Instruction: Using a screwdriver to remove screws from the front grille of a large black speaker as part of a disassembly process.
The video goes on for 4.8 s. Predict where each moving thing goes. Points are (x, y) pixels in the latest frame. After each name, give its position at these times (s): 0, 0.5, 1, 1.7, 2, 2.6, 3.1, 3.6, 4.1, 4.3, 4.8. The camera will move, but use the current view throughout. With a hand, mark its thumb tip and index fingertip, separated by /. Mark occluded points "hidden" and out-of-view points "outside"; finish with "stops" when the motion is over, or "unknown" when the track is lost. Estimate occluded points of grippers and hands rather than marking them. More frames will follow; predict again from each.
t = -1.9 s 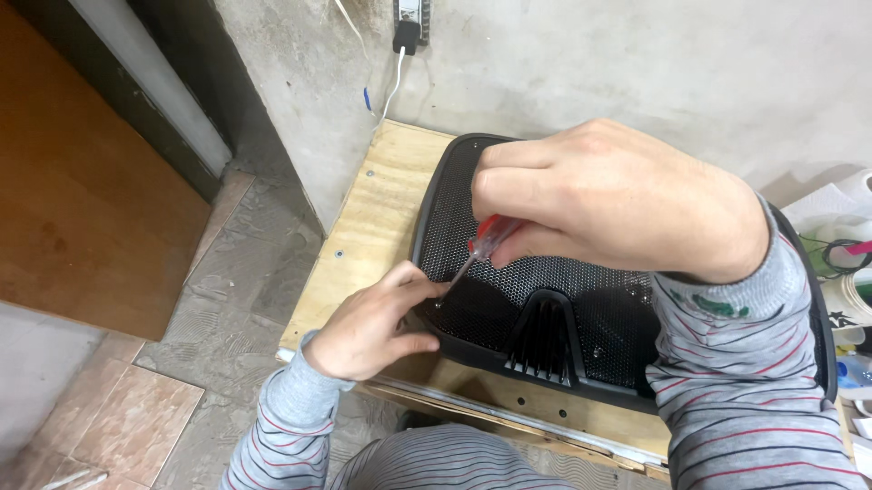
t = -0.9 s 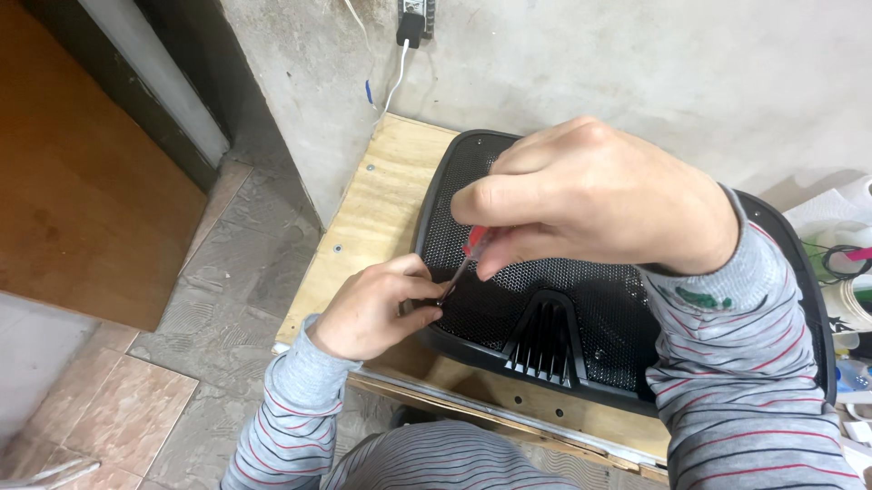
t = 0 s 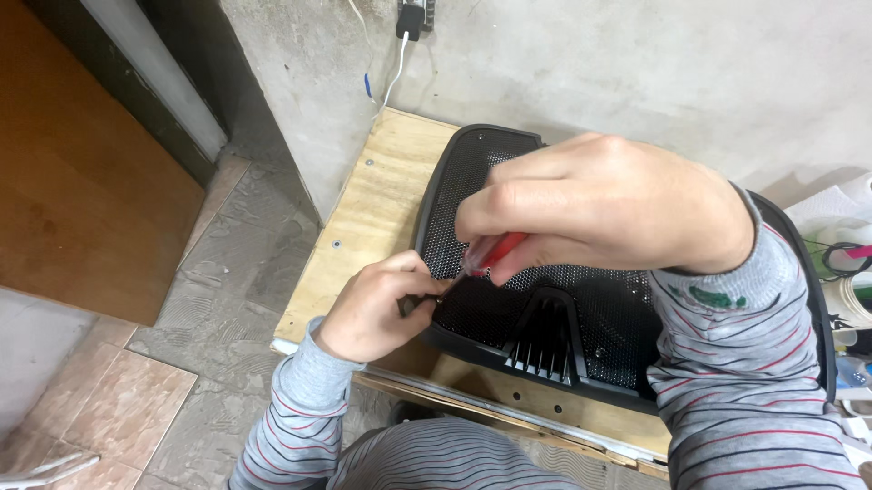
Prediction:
red-handled screwdriver: (482, 255) (474, 229) (465, 235) (472, 237) (461, 269) (463, 231) (467, 225) (461, 226) (468, 236) (467, 228) (475, 238)
left hand: (431, 303)/(453, 290) (422, 309)/(447, 283) (440, 314)/(435, 294) stops
right hand: (488, 274)/(471, 233) (449, 273)/(501, 195) (490, 218)/(407, 195) (447, 273)/(461, 213) (479, 268)/(418, 254) (441, 233)/(473, 167) (479, 224)/(459, 197) (441, 221)/(439, 171) (476, 230)/(447, 213) (465, 222)/(457, 186) (444, 169)/(535, 193)

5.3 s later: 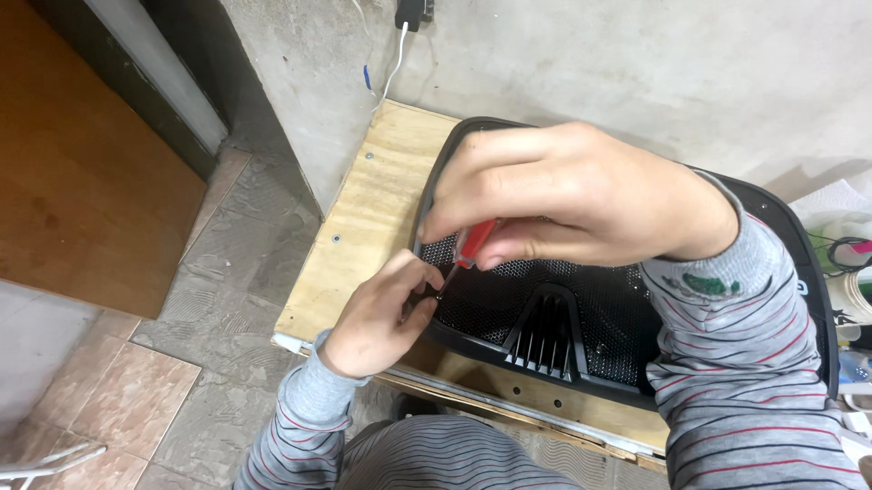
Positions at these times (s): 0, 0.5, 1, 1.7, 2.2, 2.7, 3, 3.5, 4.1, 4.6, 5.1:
red-handled screwdriver: (471, 244) (480, 246) (471, 242) (467, 216) (453, 229) (467, 223) (465, 233) (463, 230) (458, 222) (475, 210) (469, 245)
left hand: (430, 303)/(437, 289) (432, 298)/(410, 230) (432, 297)/(410, 233) (424, 278)/(475, 263) (443, 265)/(461, 282) (455, 260)/(450, 276) (452, 265)/(456, 281) (445, 262)/(452, 278) (443, 258)/(453, 275) (470, 278)/(454, 257) (466, 276)/(457, 265)
right hand: (485, 259)/(429, 236) (499, 264)/(456, 238) (452, 289)/(470, 232) (444, 251)/(451, 178) (508, 184)/(426, 166) (471, 207)/(478, 178) (482, 242)/(431, 200) (464, 211)/(449, 207) (444, 226)/(469, 171) (436, 250)/(525, 194) (477, 251)/(454, 234)

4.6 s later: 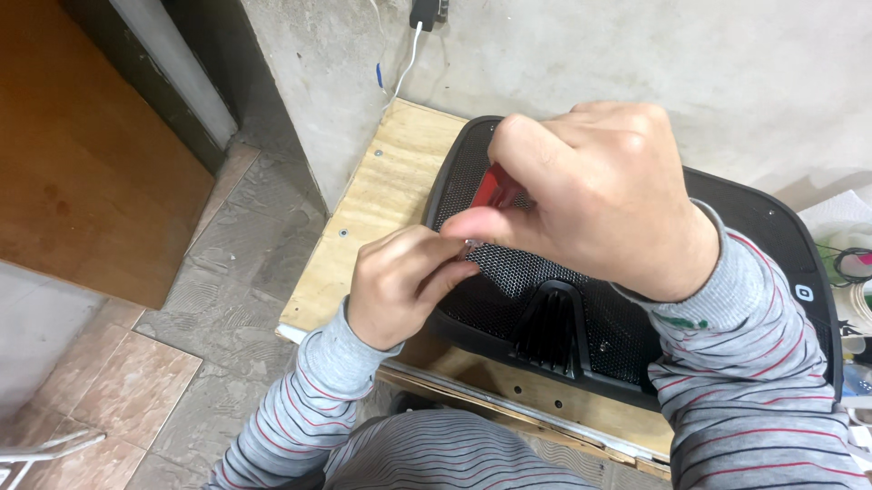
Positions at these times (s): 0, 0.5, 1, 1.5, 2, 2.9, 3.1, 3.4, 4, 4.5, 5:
red-handled screwdriver: (488, 201) (481, 235) (485, 234) (483, 228) (478, 241) (467, 220) (480, 234) (469, 213) (474, 225) (486, 229) (486, 220)
left hand: (479, 271)/(464, 249) (475, 268)/(466, 257) (466, 270)/(468, 264) (463, 270)/(466, 261) (461, 271)/(460, 270) (456, 267)/(458, 268) (459, 273)/(461, 270) (451, 269)/(456, 268) (456, 269)/(459, 272) (457, 271)/(466, 268) (458, 269)/(467, 270)
right hand: (449, 236)/(538, 185) (491, 236)/(469, 219) (447, 248)/(494, 220) (469, 232)/(499, 201) (491, 227)/(460, 208) (478, 205)/(439, 146) (499, 218)/(471, 202) (451, 207)/(485, 177) (484, 221)/(447, 183) (467, 208)/(523, 173) (501, 197)/(477, 173)

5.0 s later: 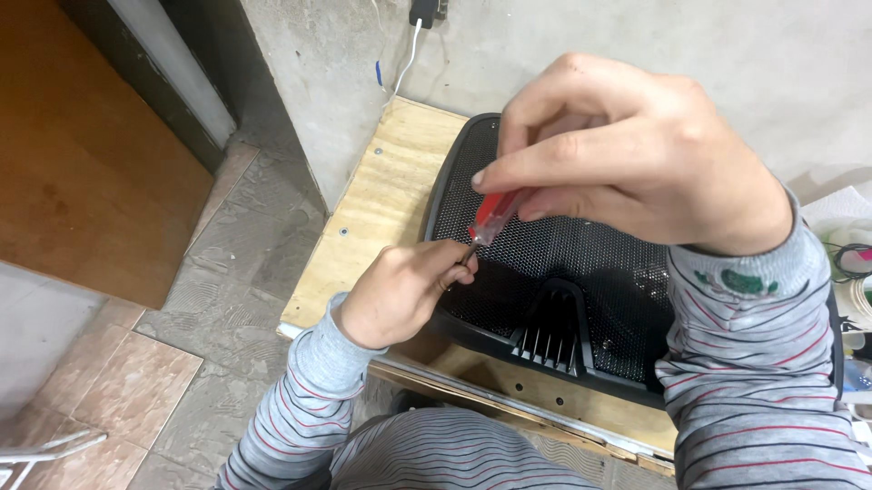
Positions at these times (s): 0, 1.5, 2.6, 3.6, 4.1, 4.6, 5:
red-handled screwdriver: (492, 220) (490, 221) (495, 227) (477, 212) (476, 219) (476, 217) (478, 209)
left hand: (463, 269)/(471, 270) (464, 273)/(469, 277) (466, 277)/(470, 284) (456, 267)/(465, 280) stops
right hand: (508, 198)/(484, 174) (502, 213)/(490, 174) (515, 242)/(495, 181) (494, 197)/(474, 161) (490, 199)/(456, 176) (478, 219)/(476, 173) (454, 232)/(492, 170)

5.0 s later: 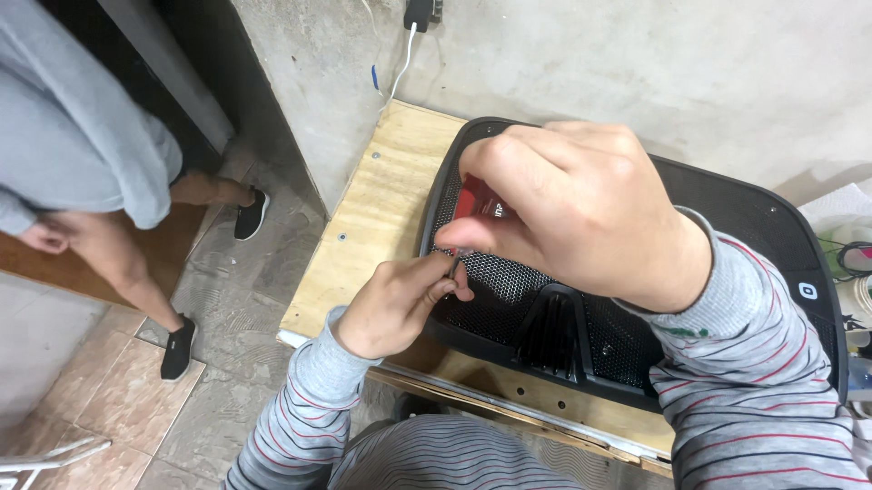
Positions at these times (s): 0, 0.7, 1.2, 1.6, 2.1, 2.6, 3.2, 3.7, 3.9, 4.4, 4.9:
red-handled screwdriver: (471, 218) (472, 225) (471, 240) (476, 221) (471, 227) (472, 215) (475, 222) (476, 234) (481, 229) (486, 220) (486, 243)
left hand: (452, 278)/(460, 293) (451, 280)/(460, 296) (451, 283)/(462, 296) (454, 281)/(461, 294) (452, 280)/(463, 293) (460, 279)/(459, 266) (459, 280)/(458, 274) (461, 286)/(459, 279) (460, 285)/(462, 274) stops
right hand: (445, 244)/(483, 180) (460, 237)/(480, 183) (477, 234)/(438, 206) (443, 217)/(509, 196) (476, 222)/(462, 189) (439, 207)/(480, 163) (489, 224)/(473, 183) (486, 263)/(458, 193) (493, 216)/(470, 192) (461, 237)/(512, 196) (502, 239)/(462, 211)

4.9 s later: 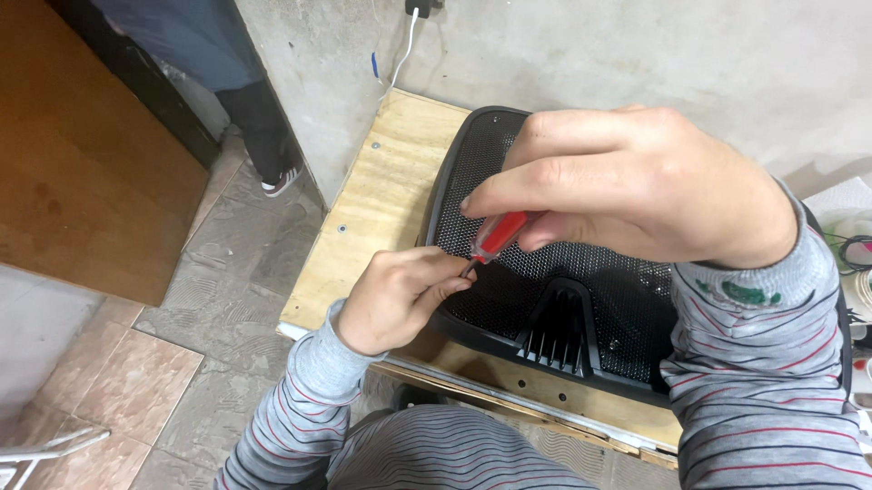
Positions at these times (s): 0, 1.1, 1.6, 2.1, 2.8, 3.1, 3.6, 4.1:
red-handled screwdriver: (495, 237) (494, 225) (492, 214) (497, 214) (488, 234) (488, 215) (492, 224) (492, 222)
right hand: (516, 235)/(474, 205) (507, 237)/(497, 187) (519, 204)/(471, 153) (495, 193)/(520, 154) (508, 217)/(470, 197) (514, 220)/(492, 168) (507, 243)/(472, 168) (511, 210)/(489, 171)

